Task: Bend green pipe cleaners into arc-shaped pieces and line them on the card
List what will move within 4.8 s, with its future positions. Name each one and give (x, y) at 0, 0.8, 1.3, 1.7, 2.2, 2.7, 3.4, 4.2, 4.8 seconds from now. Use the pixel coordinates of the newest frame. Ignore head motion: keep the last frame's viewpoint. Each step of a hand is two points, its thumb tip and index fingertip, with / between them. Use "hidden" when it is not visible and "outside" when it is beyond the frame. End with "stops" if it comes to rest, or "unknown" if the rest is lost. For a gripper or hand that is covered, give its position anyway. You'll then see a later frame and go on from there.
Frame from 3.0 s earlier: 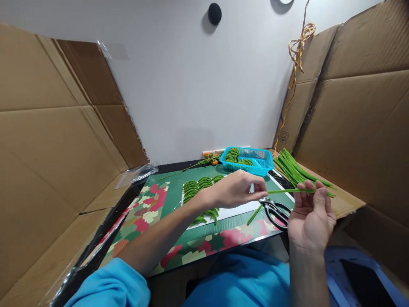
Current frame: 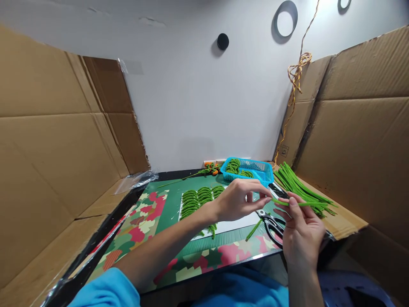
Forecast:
green pipe cleaner: (297, 204) (285, 203) (271, 202) (270, 218) (276, 224) (279, 233) (267, 223) (260, 186) (266, 201)
left hand: (271, 201)/(273, 201) (273, 204)/(265, 207) (265, 199)/(257, 203) (266, 206)/(269, 207) (270, 222)/(277, 224) (271, 232)/(277, 234) (266, 230)/(258, 235) (269, 196)/(267, 189) (271, 199)/(258, 212)
right hand: (290, 198)/(289, 195) (291, 197)/(282, 199) (260, 202)/(256, 205) (258, 206)/(254, 215) (265, 219)/(261, 211) (262, 226)/(258, 205) (250, 229)/(245, 206) (269, 207)/(268, 208) (269, 205)/(269, 204)

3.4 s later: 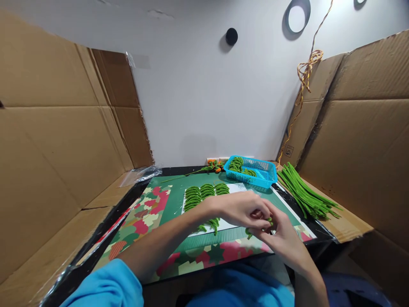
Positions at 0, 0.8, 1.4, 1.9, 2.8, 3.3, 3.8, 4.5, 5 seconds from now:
green pipe cleaner: (270, 222) (265, 185) (270, 199) (275, 201) (276, 205) (272, 205) (278, 206) (284, 206) (283, 205)
left hand: (269, 228)/(261, 233) (274, 194)/(271, 187) (276, 198)/(262, 211) (277, 196)/(258, 209) (277, 204)/(260, 213) (279, 191)/(266, 202) (282, 198)/(261, 212) (283, 198)/(265, 214) (279, 200)/(267, 212)
right hand: (252, 226)/(248, 204) (273, 206)/(272, 207) (273, 204)/(273, 203) (272, 204)/(274, 200) (274, 207)/(274, 201) (284, 208)/(284, 206) (288, 207)/(288, 206) (295, 208)/(296, 210) (293, 207)/(295, 210)

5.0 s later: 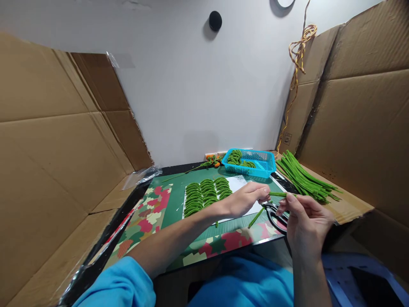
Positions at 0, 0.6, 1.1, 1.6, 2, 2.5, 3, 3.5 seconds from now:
green pipe cleaner: (277, 194) (281, 193) (289, 190) (290, 193) (289, 195) (288, 193) (287, 195) (276, 187)
left hand: (273, 189)/(262, 202) (277, 186)/(263, 200) (283, 195)/(273, 198) (283, 200)/(282, 193) (283, 201)/(281, 196) (280, 198)/(279, 199) (280, 202)/(279, 205) (276, 187)/(270, 184)
right hand: (287, 195)/(289, 197) (292, 194)/(292, 199) (302, 190)/(303, 199) (300, 193)/(305, 204) (299, 194)/(303, 206) (298, 193)/(302, 203) (293, 191)/(304, 208) (282, 192)/(282, 198)

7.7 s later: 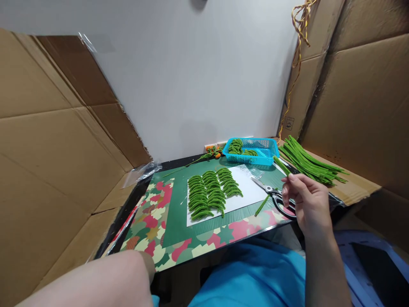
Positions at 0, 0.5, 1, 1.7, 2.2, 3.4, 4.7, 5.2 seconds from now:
green pipe cleaner: (282, 166) (281, 166) (280, 166) (252, 154) (245, 151) (235, 134) (246, 137) (250, 142)
black-and-white scissors: (274, 194) (274, 194) (274, 194) (274, 194) (271, 193) (262, 180) (258, 183) (258, 183)
right hand: (289, 175)/(284, 183) (288, 175)/(282, 182) (289, 176)/(280, 182) (279, 187)/(277, 185) (281, 199)/(277, 187) (292, 200)/(248, 181) (281, 200)/(243, 183) (277, 197)/(246, 181)

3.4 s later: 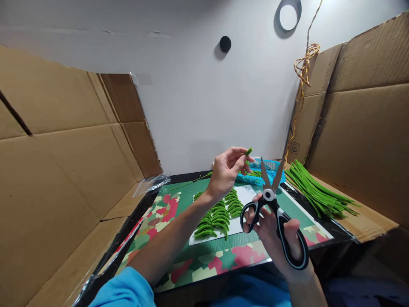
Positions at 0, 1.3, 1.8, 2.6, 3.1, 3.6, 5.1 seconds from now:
green pipe cleaner: (247, 157) (257, 160) (259, 164) (269, 182) (268, 185) stops
left hand: (250, 155)/(249, 154) (260, 163)/(257, 164) (264, 170)/(260, 168) (265, 183)/(267, 183) (264, 182)/(266, 186) (267, 189)/(267, 190) (269, 193)/(271, 188)
right hand: (298, 224)/(257, 202) (288, 223)/(252, 203) (284, 220)/(254, 201) (268, 206)/(258, 198) (274, 208)/(259, 200) stops

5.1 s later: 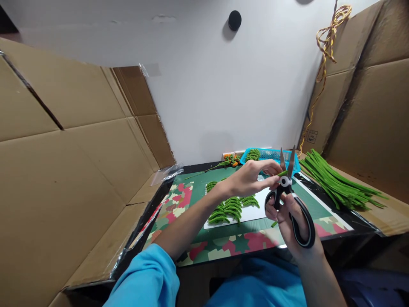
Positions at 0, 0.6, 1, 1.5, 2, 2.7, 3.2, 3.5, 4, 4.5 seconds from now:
green pipe cleaner: (281, 175) (271, 181) (270, 182) (268, 183) (269, 185) (270, 188) (269, 190) (269, 190) (271, 187) (279, 180)
black-and-white scissors: (285, 187) (283, 187) (281, 188) (279, 189) (281, 191) (283, 192) (282, 194) (283, 195) (282, 192) (286, 189)
left hand: (282, 180)/(284, 175) (285, 172)/(284, 174) (283, 172)/(285, 177) (283, 175)/(283, 181) (283, 176)/(284, 180) (286, 178)/(284, 182) (285, 178)/(283, 183) (285, 180)/(284, 183) (283, 178)/(281, 179) (281, 185)/(280, 185)
right hand: (287, 192)/(274, 189) (284, 195)/(270, 192) (284, 196)/(268, 190) (283, 199)/(267, 191) (275, 200)/(270, 195) (272, 213)/(272, 201) (276, 216)/(272, 202) (275, 217)/(272, 203) (272, 212)/(271, 203) (276, 199)/(273, 199)

